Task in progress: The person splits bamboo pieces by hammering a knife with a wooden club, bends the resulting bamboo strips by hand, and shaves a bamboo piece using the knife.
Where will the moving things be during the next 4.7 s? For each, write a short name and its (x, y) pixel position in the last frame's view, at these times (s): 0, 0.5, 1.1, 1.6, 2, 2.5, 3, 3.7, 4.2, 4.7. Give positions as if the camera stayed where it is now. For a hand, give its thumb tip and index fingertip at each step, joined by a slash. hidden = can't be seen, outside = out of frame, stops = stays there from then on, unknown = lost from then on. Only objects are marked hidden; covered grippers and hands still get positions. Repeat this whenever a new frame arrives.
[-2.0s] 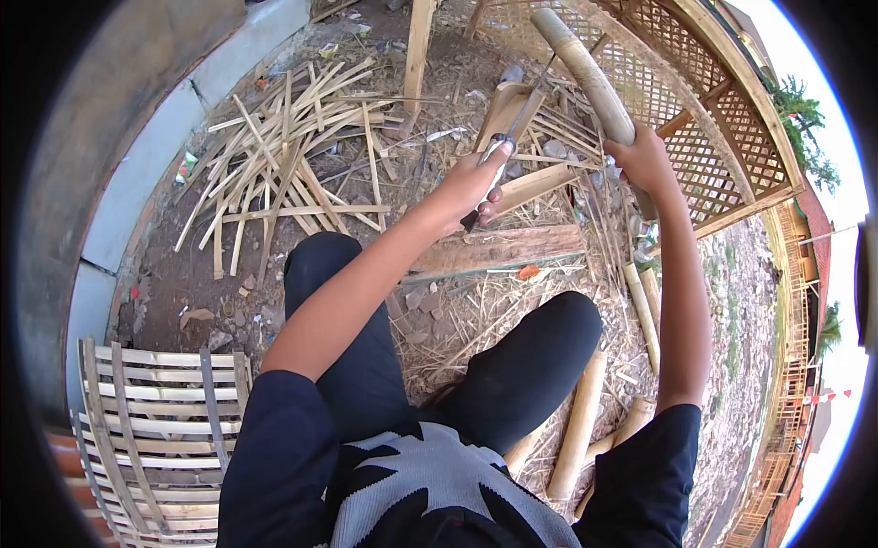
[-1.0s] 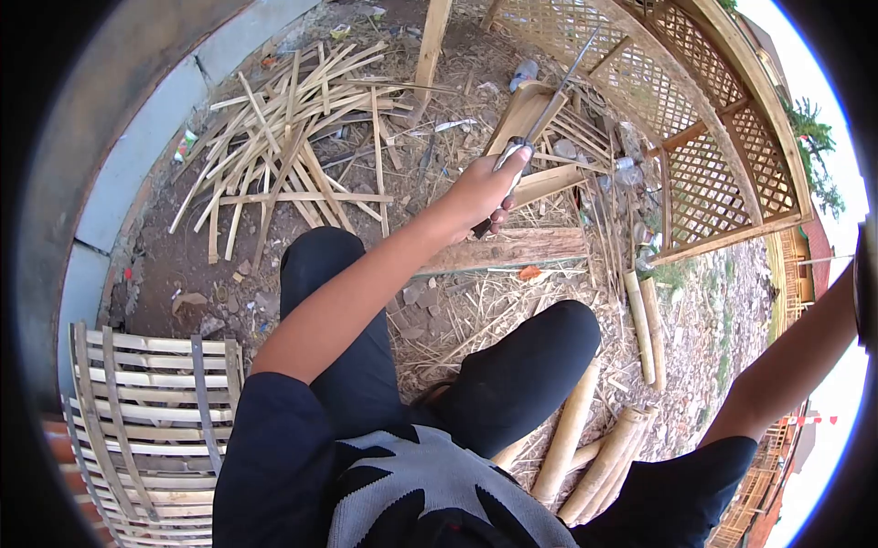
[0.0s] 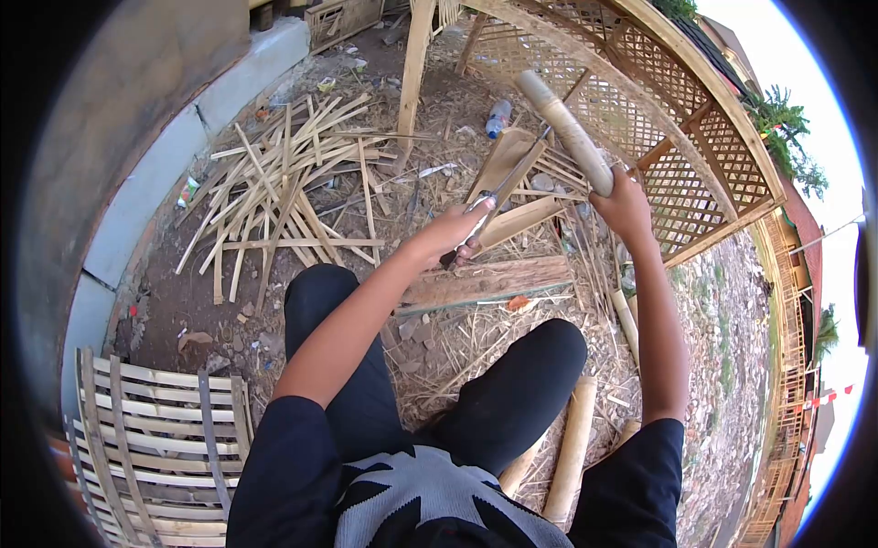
long knife with a shiny handle: (508, 185) (503, 165) (504, 156) (502, 172) (520, 198) (506, 189) (497, 194) (484, 204) (475, 204) (484, 218)
round bamboo club: (584, 151) (582, 166) (622, 118) (570, 189) (685, 123) (606, 181) (558, 220) (544, 223) (713, 139) (597, 172)
wide split bamboo piece: (497, 175) (489, 192) (487, 187) (489, 191) (518, 202) (503, 190) (501, 186) (489, 180) (480, 179) (499, 184)
narrow bamboo strip: hidden hidden hidden hidden hidden (527, 185) (522, 181) (508, 184) (497, 183) (514, 195)
left hand: (494, 200)/(483, 229) (458, 199)/(447, 191) (449, 192)/(445, 185) (454, 197)/(453, 192) (464, 221)/(465, 218) (455, 214)/(456, 209) (452, 224)/(452, 220) (446, 232)/(444, 228) (436, 236)/(435, 233) (444, 247)/(443, 244)
right hand: (594, 195)/(609, 179) (581, 208)/(600, 200) (622, 162)/(638, 158) (583, 213)/(599, 212) (667, 170)/(676, 167) (604, 223)/(617, 223) (574, 232)/(585, 231) (556, 237)/(567, 234) (681, 134)/(682, 136) (605, 222)/(616, 217)

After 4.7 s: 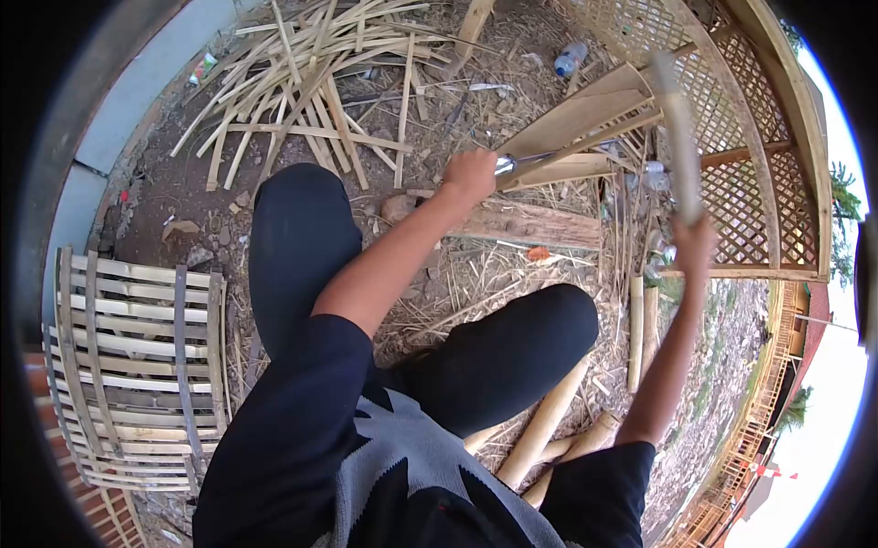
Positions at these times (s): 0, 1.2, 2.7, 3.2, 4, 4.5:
long knife with a shiny handle: (540, 156) (519, 162) (509, 165) (509, 184) (510, 172) (495, 186)
round bamboo club: (683, 158) (557, 203) (555, 199) (596, 212) (556, 200) (537, 206)
wide split bamboo piece: (569, 125) (568, 110) (553, 92) (586, 138) (563, 101) (548, 96)
narrow bamboo strip: (583, 142) (572, 129) (564, 113) (589, 168) (568, 110) hidden
left hand: (484, 174)/(484, 170) (473, 174)/(473, 170) (459, 175)/(459, 173) (468, 187)/(469, 186) (454, 181)/(454, 179) (450, 188)/(448, 184)
right hand: (674, 215)/(685, 213) (559, 230)/(573, 229) (541, 231)/(552, 232) (564, 226)/(578, 228) (543, 237)/(557, 237) (532, 243)/(544, 240)

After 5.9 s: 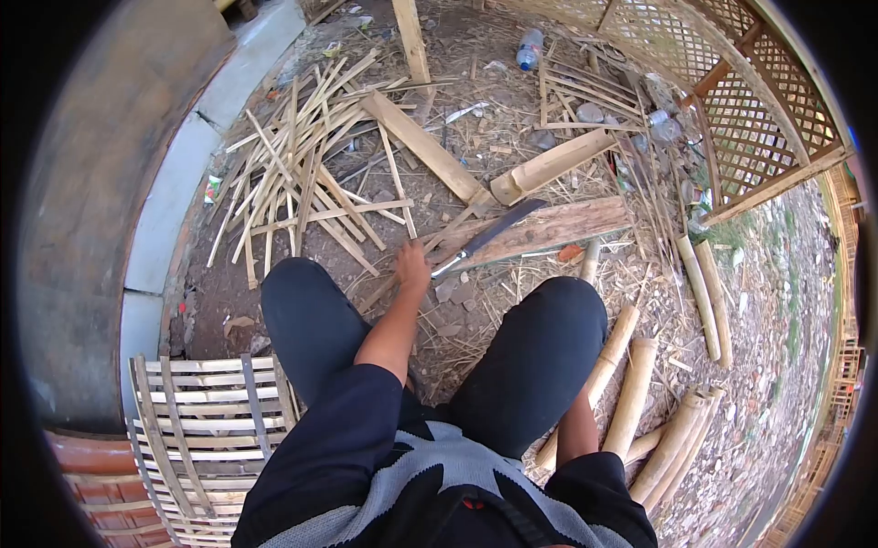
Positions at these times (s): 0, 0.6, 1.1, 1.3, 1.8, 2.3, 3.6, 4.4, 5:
round bamboo club: (590, 263) (572, 280) stops
narrow bamboo strip: (418, 255) (424, 253) (500, 173) (493, 137) (485, 143) (482, 147) (360, 182) (368, 169) (390, 165)
left hand: (426, 261)/(418, 246) (438, 245)/(432, 237) (512, 173)/(512, 161) (511, 146)/(515, 132) (495, 156)/(501, 137) (489, 162)/(487, 143) (309, 76)/(329, 118) (351, 94)/(369, 138) (378, 92)/(395, 132)
right hand: (563, 353)/(564, 356) (568, 348)/(571, 349) (637, 182)/(633, 172) (610, 134)/(602, 134) (590, 141)/(575, 145) (587, 139)/(575, 145) (453, 268)/(453, 278) (440, 260)/(443, 268) (473, 245)/(470, 251)

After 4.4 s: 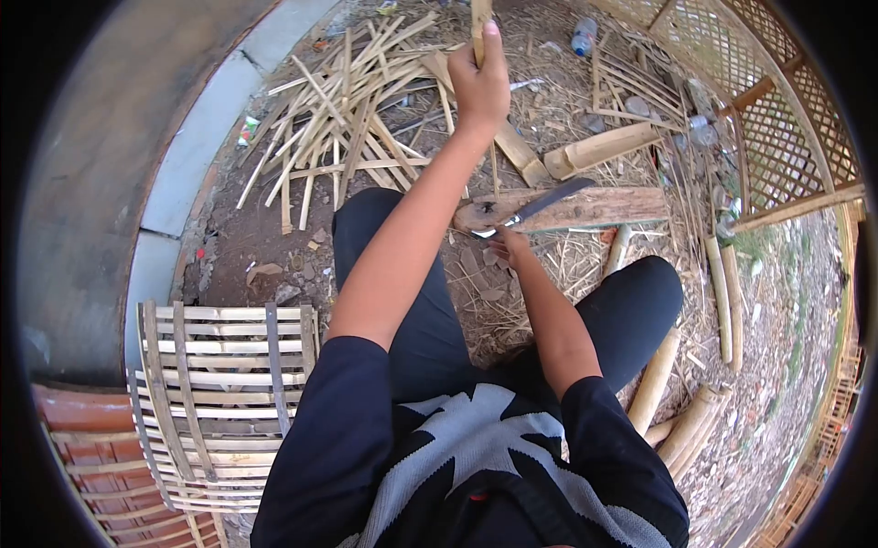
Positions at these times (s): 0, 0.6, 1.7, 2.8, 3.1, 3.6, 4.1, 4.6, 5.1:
long knife with a shiny handle: (532, 208) (544, 209) (539, 179) (541, 219) (508, 238) (507, 231) (512, 242) stops
narrow bamboo strip: (488, 103) (501, 107) (502, 120) (497, 125) (499, 131) (496, 131) (497, 136) (496, 132) (502, 143)
left hand: (489, 28)/(492, 75) (505, 35)/(509, 77) (512, 42)/(515, 78) (492, 39)/(501, 78) (490, 45)/(499, 77) (483, 44)/(496, 73) (485, 40)/(497, 68) (482, 38)/(494, 67) (483, 43)/(496, 74)
right hand: (494, 222)/(494, 231) (532, 210)/(528, 215) (523, 224)/(531, 226) (519, 262)/(534, 261) (505, 267)/(517, 267) (507, 268)/(519, 272) (504, 273)/(515, 279) (505, 266)/(518, 269) (497, 275)/(511, 279)

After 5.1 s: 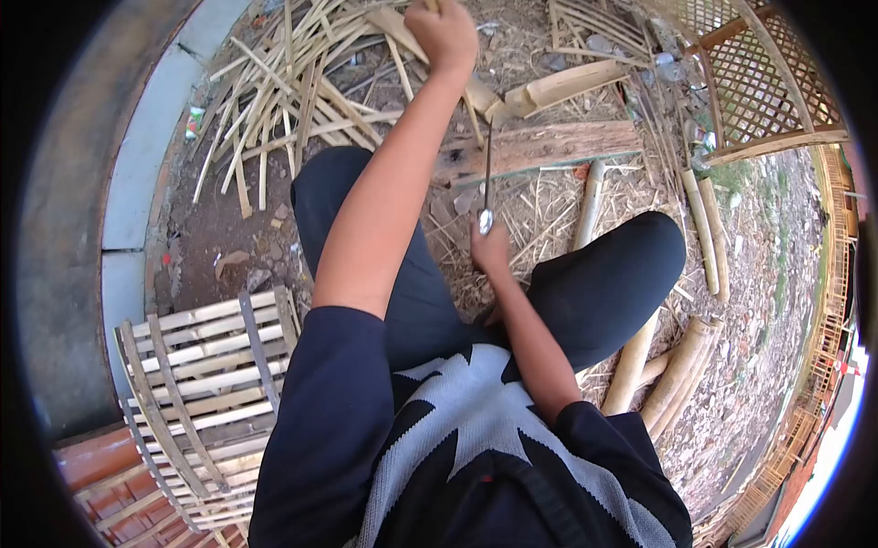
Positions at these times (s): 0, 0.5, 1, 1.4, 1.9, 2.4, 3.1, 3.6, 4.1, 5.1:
long knife with a shiny handle: (487, 181) (495, 181) (502, 158) (498, 168) (502, 161) (502, 172) stops
narrow bamboo strip: (462, 79) (467, 78) (475, 67) (482, 52) (518, 66) (534, 21) (553, 24) (558, 16) (561, 19) hidden
left hand: outside/(450, 10) outside/(444, 1) outside outside outside (243, 20)/outside outside outside outside (245, 59)/(281, 49)
right hand: (472, 222)/(487, 224) (477, 209)/(492, 216) (485, 193)/(485, 201) (473, 201)/(467, 206) (500, 185)/(496, 180) (679, 93)/(648, 74) (686, 102)/(663, 101) (687, 100)/(666, 95) (679, 100)/(670, 95) (666, 94)/(658, 89)

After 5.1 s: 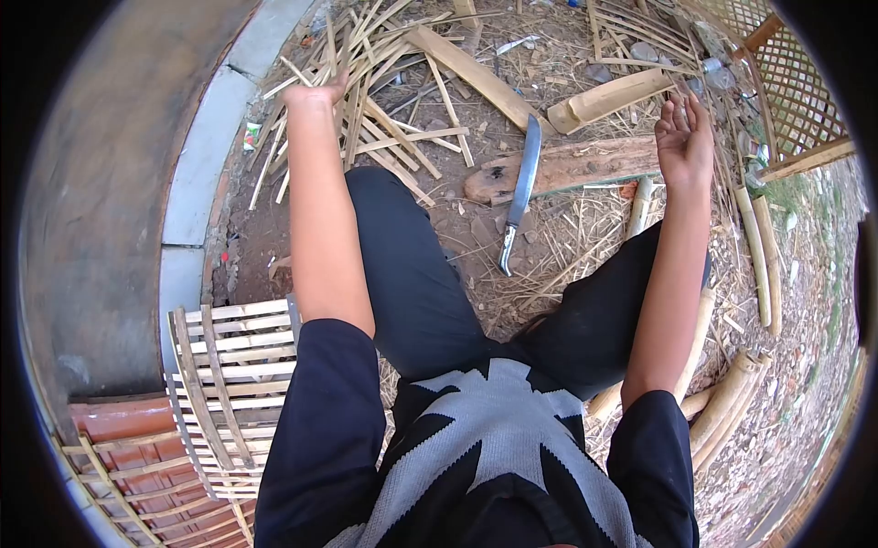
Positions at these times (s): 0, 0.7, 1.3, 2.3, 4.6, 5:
long knife with a shiny handle: (521, 195) (521, 195) (521, 195) (525, 188) hidden (583, 227)
wide split bamboo piece: (477, 78) (477, 78) (477, 78) (477, 78) hidden (551, 107)
left hand: (279, 91)/(313, 78) (286, 76)/(319, 42) (502, 104)/(485, 97) (481, 139)/(462, 129) unknown
right hand: (691, 99)/(685, 95) (679, 96)/(671, 92) (510, 164)/(523, 161) (499, 231)/(520, 233) unknown

